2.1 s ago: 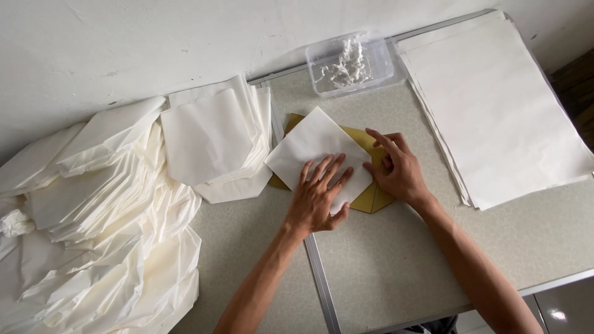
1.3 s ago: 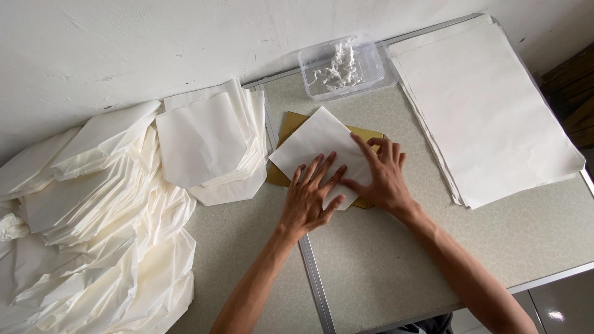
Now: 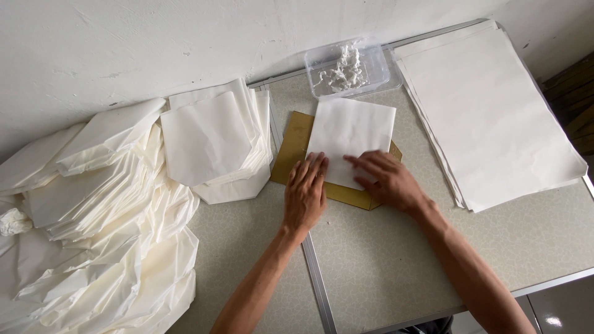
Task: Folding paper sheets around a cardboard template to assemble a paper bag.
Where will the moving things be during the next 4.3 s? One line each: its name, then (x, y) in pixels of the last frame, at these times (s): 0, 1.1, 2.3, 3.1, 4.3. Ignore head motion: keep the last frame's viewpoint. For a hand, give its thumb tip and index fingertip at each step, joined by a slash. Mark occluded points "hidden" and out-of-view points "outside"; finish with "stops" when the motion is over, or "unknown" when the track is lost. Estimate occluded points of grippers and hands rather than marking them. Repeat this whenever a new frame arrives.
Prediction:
folded white paper bag: (349, 146) (352, 146) (343, 151) (335, 152) (330, 156)
left hand: (320, 183)/(328, 161) (326, 173)/(312, 150) (336, 185)/(335, 160) (346, 199)/(351, 179) (348, 203)/(343, 203)
right hand: (355, 178)/(345, 158) (344, 181)/(342, 152) (362, 175)/(388, 119) (355, 176)/(386, 121) (345, 187)/(364, 135)

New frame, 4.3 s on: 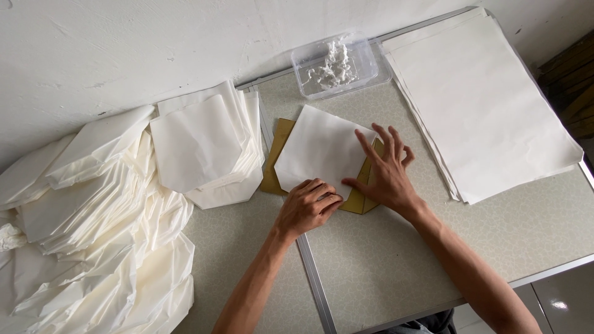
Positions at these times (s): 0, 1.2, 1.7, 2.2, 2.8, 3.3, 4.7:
folded white paper bag: (322, 155) (322, 156) (326, 151) (324, 152) (327, 151) (327, 152) (332, 145)
left hand: (342, 201)/(337, 201) (315, 181)/(329, 172) (342, 201)/(310, 153) (341, 202)/(309, 152) (301, 174)/(311, 152) (286, 169)/(266, 142) (322, 188)/(326, 176)
right hand: (339, 185)/(355, 132) (332, 192)/(344, 136) (330, 189)/(342, 134) (312, 177)/(318, 120) (343, 199)/(365, 144) (335, 209)/(322, 186) (354, 183)/(342, 164)

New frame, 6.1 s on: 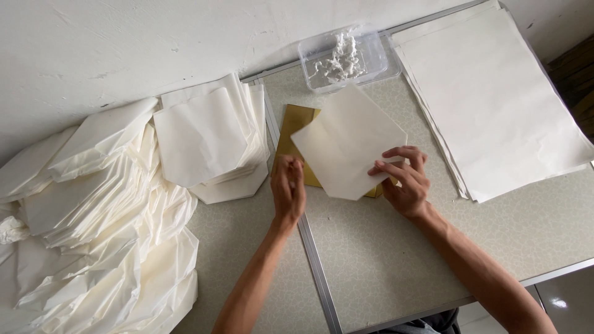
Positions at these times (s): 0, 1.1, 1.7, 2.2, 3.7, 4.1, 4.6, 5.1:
folded white paper bag: (351, 142) (327, 146) (221, 155) (159, 137) (185, 135) stops
gold cardboard template: (336, 152) (336, 152) (346, 148) (346, 145) (331, 177) (314, 192) (299, 181) (316, 181)
white paper sheet: (493, 101) (493, 101) (493, 101) (493, 101) (498, 108) (435, 145) (392, 192) (366, 213)
left hand: (296, 165)/(302, 167) (288, 159)/(276, 146) (326, 179)/(325, 190) (328, 182)/(331, 168) (287, 172)/(291, 181) (236, 187)/(247, 188) (198, 180)/(214, 182) (230, 169)/(244, 181)
right hand: (379, 166)/(376, 163) (381, 156)/(396, 107) (317, 156)/(343, 99) (243, 141)/(232, 102) (443, 129)/(455, 92) (381, 174)/(376, 130) (377, 170)/(380, 138) (374, 174)/(367, 136)

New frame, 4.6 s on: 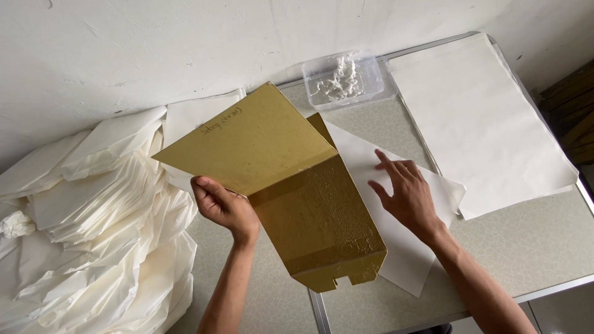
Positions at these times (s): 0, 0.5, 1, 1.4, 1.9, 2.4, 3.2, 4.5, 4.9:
gold cardboard template: (297, 190) (314, 191) (332, 191) (337, 173) (337, 174) (338, 166) (339, 168) stops
white paper sheet: (385, 204) (360, 224) (346, 218) (346, 218) (347, 214) (356, 203) (357, 203) (354, 199) (354, 199)
left hand: (202, 185)/(217, 187) (232, 176)/(245, 187) (283, 169)/(301, 178) (282, 176)/(282, 156) (293, 174)/(289, 154) (314, 180)/(297, 162) (308, 177)/(300, 167) (312, 180)/(303, 169) (314, 182)/(303, 172)
right hand: (372, 183)/(375, 153) (369, 187)/(363, 151) (406, 156)/(391, 139) (361, 178)/(376, 142) (348, 195)/(367, 154) (366, 169)/(380, 137) stops

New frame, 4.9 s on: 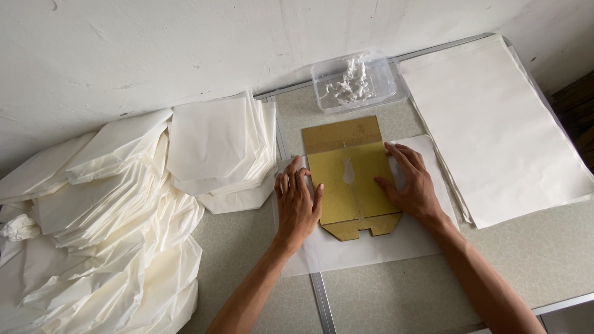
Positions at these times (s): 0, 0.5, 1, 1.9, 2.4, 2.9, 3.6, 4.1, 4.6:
white paper sheet: (363, 205) (363, 205) (363, 205) (363, 205) (361, 205) (360, 206) (356, 206) (350, 206) (351, 203)
right hand: (377, 179)/(388, 144) (378, 178)/(396, 138) (377, 181)/(392, 139) (377, 180)/(390, 141) (410, 169)/(424, 143) (400, 179)/(421, 135) (384, 177)/(377, 151) (357, 184)/(358, 153) (360, 181)/(362, 152)

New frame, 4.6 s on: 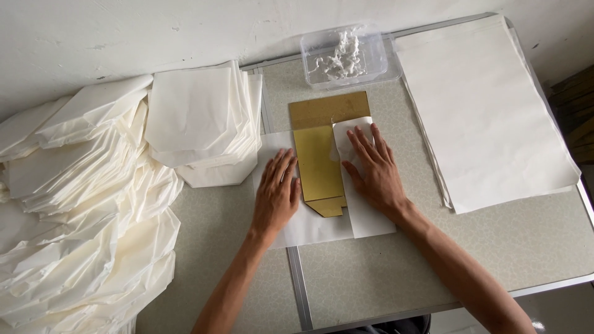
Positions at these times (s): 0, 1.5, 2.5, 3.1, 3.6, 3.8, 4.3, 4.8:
left hand: (298, 180)/(297, 159) (318, 197)/(297, 156) (354, 143)/(351, 131) (352, 142)/(344, 140) (355, 144)/(346, 140) (356, 144)/(349, 135) stops
right hand: (344, 162)/(347, 132) (339, 186)/(337, 150) (340, 187)/(354, 147) (342, 159)/(357, 106) (354, 202)/(373, 137) (352, 210)/(370, 149) (362, 195)/(367, 156) (352, 224)/(371, 151)

